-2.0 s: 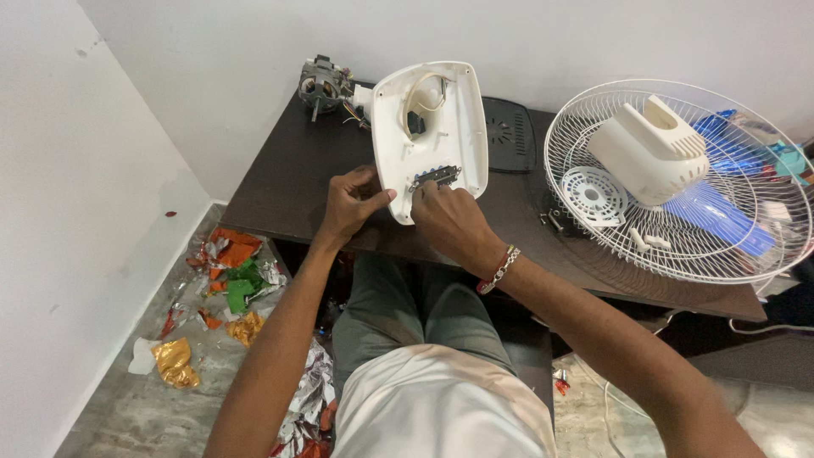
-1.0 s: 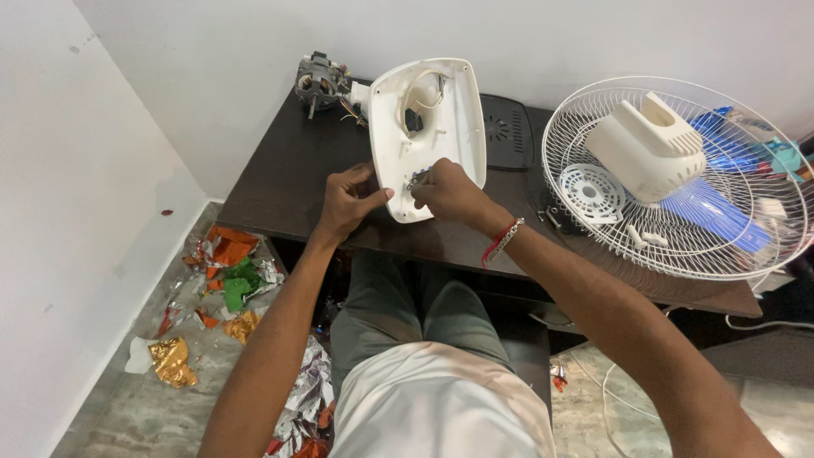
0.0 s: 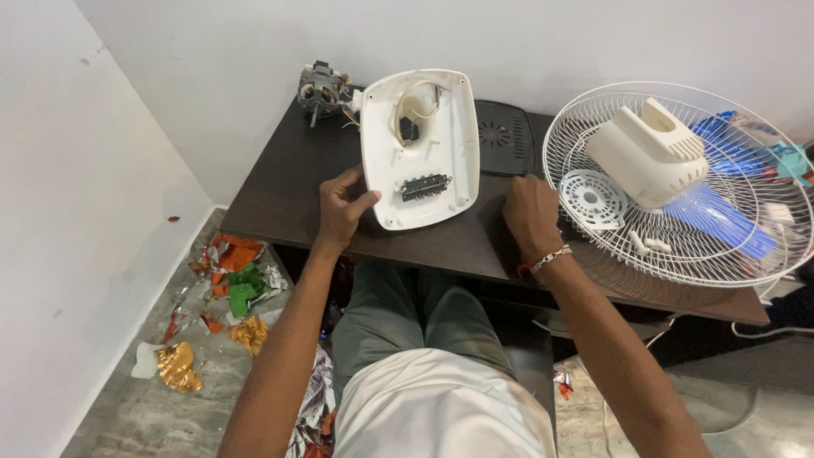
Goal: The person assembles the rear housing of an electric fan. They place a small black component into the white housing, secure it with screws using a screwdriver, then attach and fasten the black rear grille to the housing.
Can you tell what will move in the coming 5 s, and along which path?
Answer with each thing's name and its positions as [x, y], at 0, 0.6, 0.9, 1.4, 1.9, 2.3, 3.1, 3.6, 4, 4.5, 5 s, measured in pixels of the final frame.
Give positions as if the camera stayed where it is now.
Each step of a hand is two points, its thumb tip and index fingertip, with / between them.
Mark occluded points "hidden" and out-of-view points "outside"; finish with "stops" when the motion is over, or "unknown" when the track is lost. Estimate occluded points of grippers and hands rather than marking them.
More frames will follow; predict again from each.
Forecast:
white fan base housing: [420, 149] [419, 150] [413, 151] [412, 150] [411, 149] [409, 153] [409, 202] [400, 153] [411, 95] [414, 156] [414, 159]
black vented cover plate: [499, 136] [499, 136] [497, 135] [484, 124] [504, 55] [532, 47] [460, 125] [452, 176] [427, 176] [416, 152] [417, 158]
left hand: [377, 194]/[375, 163] [374, 195]/[372, 167] [366, 184]/[363, 158] [364, 179]/[363, 158] [358, 178]/[350, 150] [355, 177]/[349, 150] [344, 177]/[353, 151] [381, 193]/[349, 144] [381, 161]/[376, 171] [380, 144]/[349, 120] [382, 152]/[353, 127]
right hand: [517, 194]/[519, 199] [492, 167]/[490, 154] [492, 170]/[490, 175] [498, 123]/[500, 125] [543, 94]/[546, 90] [577, 117]/[587, 108] [524, 148]/[522, 135] [499, 112]/[491, 104] [457, 111]/[489, 74] [465, 139]/[476, 128] [468, 149]/[479, 142]

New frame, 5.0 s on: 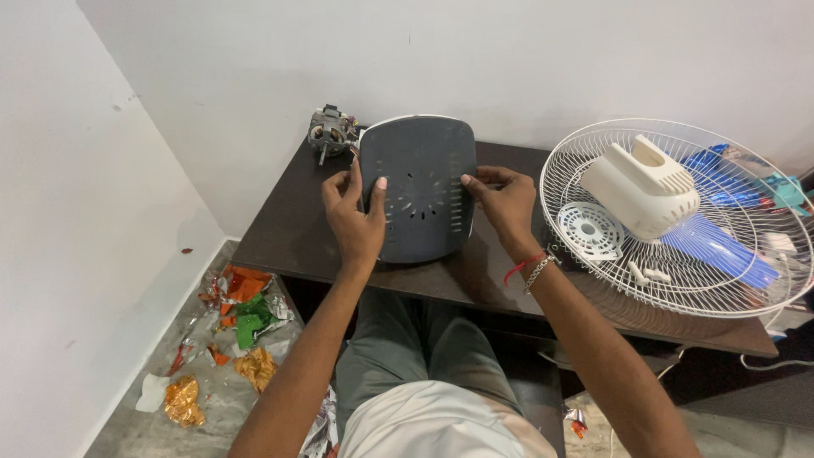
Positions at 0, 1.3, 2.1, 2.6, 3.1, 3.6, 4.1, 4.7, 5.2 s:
white fan base housing: [416, 190] [433, 188] [436, 188] [433, 191] [432, 190] [440, 179] stops
black vented cover plate: [417, 190] [429, 200] [434, 197] [433, 189] [432, 188] [435, 187] [437, 203] [447, 225] [443, 168]
left hand: [386, 184]/[359, 161] [401, 202]/[367, 165] [395, 207]/[370, 168] [392, 198]/[367, 163] [397, 202]/[373, 168] [402, 203]/[371, 172] [389, 173]/[392, 162] [457, 194]/[451, 168] [395, 198]/[373, 169]
right hand: [467, 180]/[477, 174] [480, 192]/[479, 176] [468, 193]/[504, 164] [475, 183]/[503, 151] [469, 188]/[486, 155] [475, 189]/[501, 158] [528, 154]/[547, 127] [478, 200]/[477, 182] [505, 193]/[499, 188]

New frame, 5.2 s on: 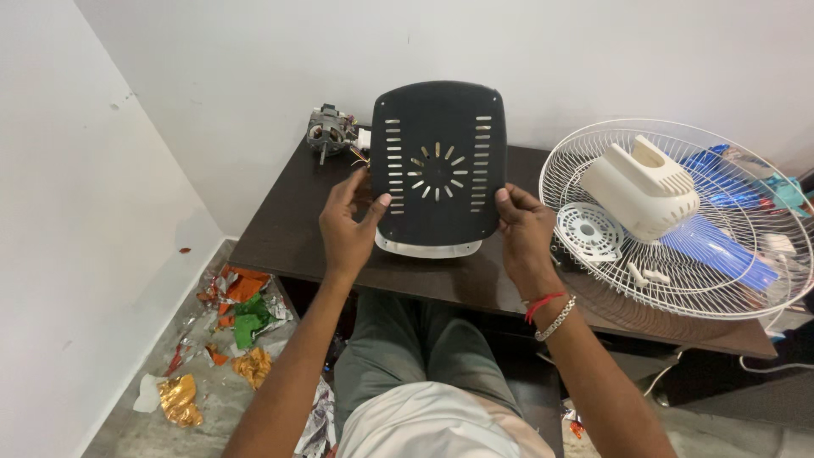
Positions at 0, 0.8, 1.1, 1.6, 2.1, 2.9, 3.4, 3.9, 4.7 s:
white fan base housing: [430, 247] [425, 185] [425, 183] [431, 183] [429, 182] hidden hidden hidden hidden
black vented cover plate: [438, 165] [427, 184] [426, 184] [432, 185] [429, 184] [430, 182] [425, 181] [431, 181] [431, 177]
left hand: [389, 197]/[367, 166] [380, 204]/[368, 185] [379, 205]/[365, 193] [383, 207]/[370, 195] [381, 204]/[366, 197] [385, 206]/[372, 191] [389, 212]/[385, 210] [384, 190]/[378, 182] [404, 111]/[394, 143]
right hand: [501, 191]/[495, 185] [478, 208]/[486, 201] [475, 209]/[485, 200] [480, 207]/[491, 201] [479, 207]/[488, 206] [478, 203]/[483, 196] [464, 206]/[467, 191] [472, 189]/[489, 172] [465, 111]/[472, 120]

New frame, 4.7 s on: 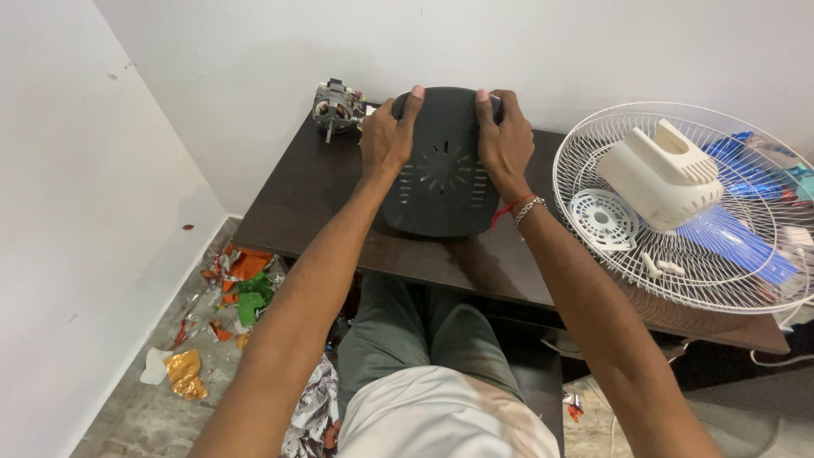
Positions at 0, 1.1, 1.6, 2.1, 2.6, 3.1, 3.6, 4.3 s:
left hand: [419, 92]/[406, 125] [406, 213]/[394, 208] [390, 183]/[389, 205] [394, 186]/[392, 208] [393, 188]/[394, 200] [402, 201]/[398, 202] stops
right hand: [483, 94]/[489, 104] [486, 241]/[511, 189] [562, 259]/[573, 218] [549, 250]/[551, 229] [545, 247]/[554, 222] [488, 237]/[499, 205] [489, 237]/[522, 195] [482, 232]/[506, 203]

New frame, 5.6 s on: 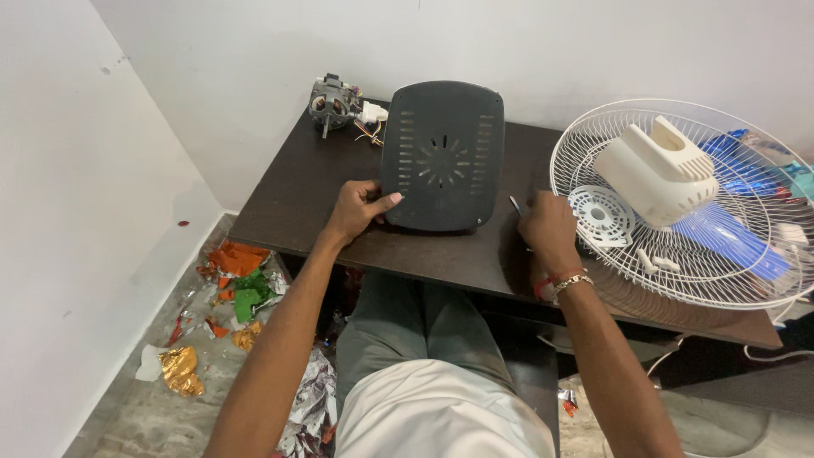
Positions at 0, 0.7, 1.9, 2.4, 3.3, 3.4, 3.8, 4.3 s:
small blue screwdriver: [518, 209] [517, 194] [482, 224] [481, 224] [488, 217] stops
right hand: [532, 212]/[531, 202] [514, 204]/[522, 200] [491, 247]/[487, 232] [493, 246]/[488, 232] [495, 226]/[493, 219] [496, 227]/[489, 213] [505, 224]/[498, 207] [497, 226]/[505, 209]

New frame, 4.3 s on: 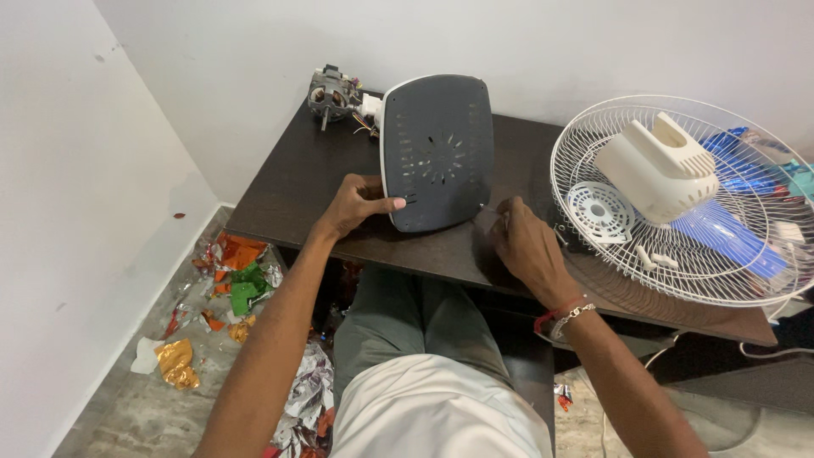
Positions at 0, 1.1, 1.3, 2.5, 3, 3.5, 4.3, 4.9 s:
right hand: [499, 224]/[506, 207] [495, 224]/[497, 213] [495, 224]/[498, 216] [492, 221]/[500, 221] [486, 216]/[505, 206] [495, 209]/[491, 224] [493, 218]/[498, 218] [480, 214]/[489, 208]

